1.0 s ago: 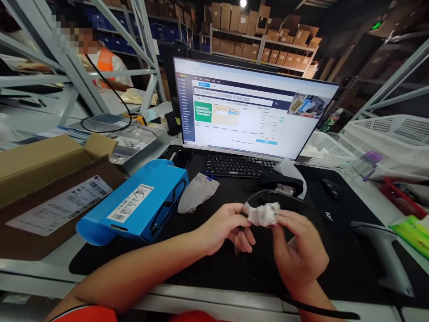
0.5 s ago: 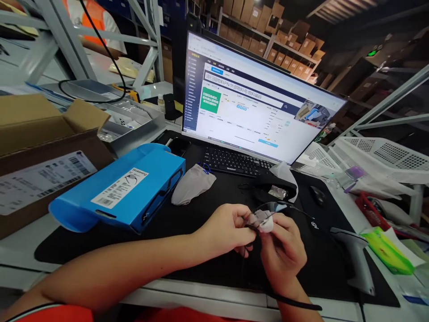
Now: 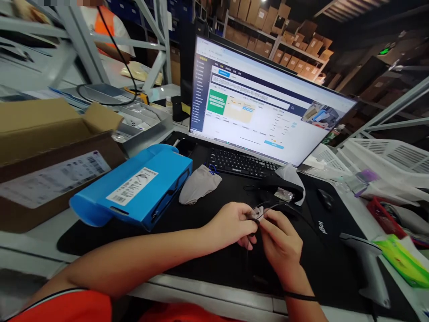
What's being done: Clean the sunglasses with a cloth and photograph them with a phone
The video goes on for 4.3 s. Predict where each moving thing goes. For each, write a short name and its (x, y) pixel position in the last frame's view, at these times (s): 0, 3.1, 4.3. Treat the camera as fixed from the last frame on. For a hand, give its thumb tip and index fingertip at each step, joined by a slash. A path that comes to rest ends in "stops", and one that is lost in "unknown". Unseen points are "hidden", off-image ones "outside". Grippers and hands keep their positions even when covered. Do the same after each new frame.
clear-lens sunglasses with black arms: (259, 215) outside (113, 27)
small white cleaning cloth: (259, 213) (175, 144) (175, 144)
blue sunglasses box: (136, 189) (189, 165) (235, 125)
left hand: (257, 230)/(260, 227) outside/(97, 9) (123, 39)/(137, 19)
right hand: (266, 224)/(256, 221) (214, 191)/(239, 168) (169, 140)/(179, 141)

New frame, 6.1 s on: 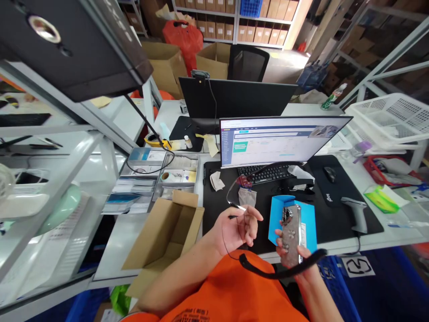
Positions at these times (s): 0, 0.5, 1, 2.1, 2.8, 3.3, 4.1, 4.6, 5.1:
clear-lens sunglasses with black arms: (240, 219) (237, 225) (239, 225) (231, 220) (233, 220) (233, 222) (229, 220) (232, 205) (231, 197)
smartphone: (291, 235) (282, 243) (302, 241) outside outside (406, 267) (346, 246) (338, 237) (347, 236)
left hand: (243, 211)/(260, 220) (242, 217)/(259, 226) (242, 216)/(259, 227) (239, 218)/(251, 223) (241, 221)/(253, 226) (241, 222)/(254, 228) (238, 220)/(250, 225) (240, 211)/(250, 212) (237, 207)/(245, 206)
right hand: (296, 244)/(283, 225) (310, 248)/(286, 219) (331, 250)/(325, 219) (339, 256)/(341, 219) (330, 253)/(328, 218) (318, 258)/(324, 219) (295, 249)/(304, 218) (287, 241)/(300, 218) (301, 230)/(298, 219)

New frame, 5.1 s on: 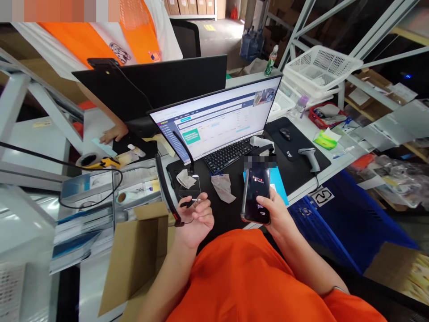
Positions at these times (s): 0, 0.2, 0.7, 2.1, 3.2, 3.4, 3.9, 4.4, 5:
clear-lens sunglasses with black arms: (184, 194) (182, 195) (185, 198) (194, 201) stops
smartphone: (257, 192) (260, 189) (265, 193) (286, 201) (275, 202) (274, 202) (272, 200) stops
left hand: (194, 200)/(202, 196) (193, 201)/(200, 197) (196, 202)/(205, 198) (204, 210)/(212, 205) (202, 210)/(210, 205) (201, 209)/(210, 204) (203, 209)/(212, 205) stops
right hand: (255, 196)/(255, 186) (267, 191)/(261, 177) (266, 211)/(267, 180) (290, 222)/(289, 187) (277, 228)/(274, 186) (277, 230)/(276, 184) (273, 227)/(273, 184) (271, 224)/(273, 183) (274, 217)/(272, 184)

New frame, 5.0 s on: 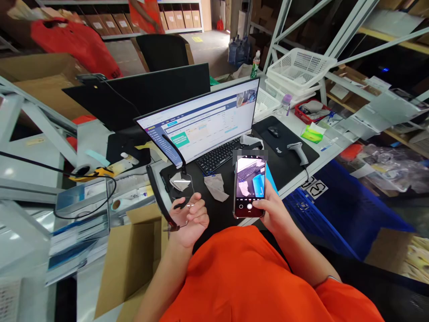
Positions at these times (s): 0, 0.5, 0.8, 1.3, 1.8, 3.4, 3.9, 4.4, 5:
clear-lens sunglasses with black arms: (178, 197) (177, 197) (178, 197) (177, 196) (178, 197) (184, 189) (194, 201) (192, 197) (192, 197)
smartphone: (250, 186) (250, 186) (252, 186) (255, 183) (255, 186) (227, 239) (226, 235) stops
left hand: (188, 201)/(197, 196) (187, 202)/(196, 197) (187, 202)/(195, 197) (188, 202)/(196, 197) (187, 203)/(195, 198) (193, 184)/(206, 184) (199, 194)/(210, 195) (196, 192)/(207, 194) (194, 190)/(206, 191)
right hand: (252, 202)/(251, 174) (252, 197)/(252, 174) (248, 206)/(251, 174) (264, 186)/(257, 170) (251, 193)/(254, 177) (232, 221)/(222, 225) (217, 228)/(224, 208) (218, 228)/(222, 207) (222, 264)/(226, 205)

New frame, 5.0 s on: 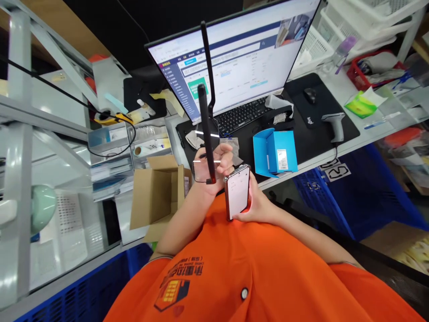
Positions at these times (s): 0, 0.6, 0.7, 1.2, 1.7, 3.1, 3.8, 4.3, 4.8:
clear-lens sunglasses with black arms: (208, 150) (206, 146) (205, 144) (203, 145) (206, 145) (194, 142) (196, 142) (196, 145) (190, 145)
smartphone: (238, 191) (238, 190) (237, 191) (238, 189) (239, 190) (269, 167) (278, 162) (276, 172) (269, 179)
left hand: (212, 144)/(224, 146) (209, 143)/(222, 145) (209, 142)/(222, 145) (208, 141)/(221, 143) (211, 142)/(223, 141) (199, 141)/(210, 140) (203, 143)/(211, 143) (203, 149)/(211, 146) (197, 147)/(203, 147)
right hand: (231, 217)/(242, 167) (233, 220)/(245, 166) (235, 211)/(241, 169) (241, 205)/(234, 177) (244, 180)/(238, 188) (278, 196)/(269, 156) (281, 190)/(279, 152) (273, 184)/(274, 162) (291, 197)/(266, 174)

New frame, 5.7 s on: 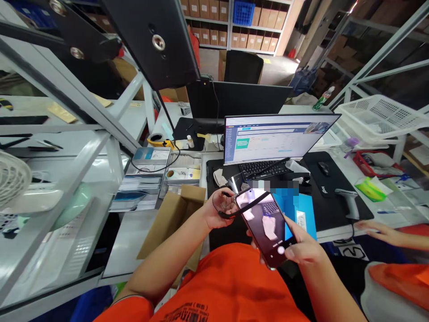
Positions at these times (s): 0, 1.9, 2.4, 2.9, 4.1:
clear-lens sunglasses with black arms: (231, 197) (222, 175) (225, 178) (235, 176) (215, 191)
small white cleaning cloth: (219, 177) hidden hidden (164, 172) (164, 172)
smartphone: (266, 225) hidden hidden (236, 181) (232, 189)
left hand: (234, 195)/(234, 202) (222, 181)/(229, 187) (224, 181)/(232, 190) (232, 179)/(239, 187) (215, 183)/(215, 190)

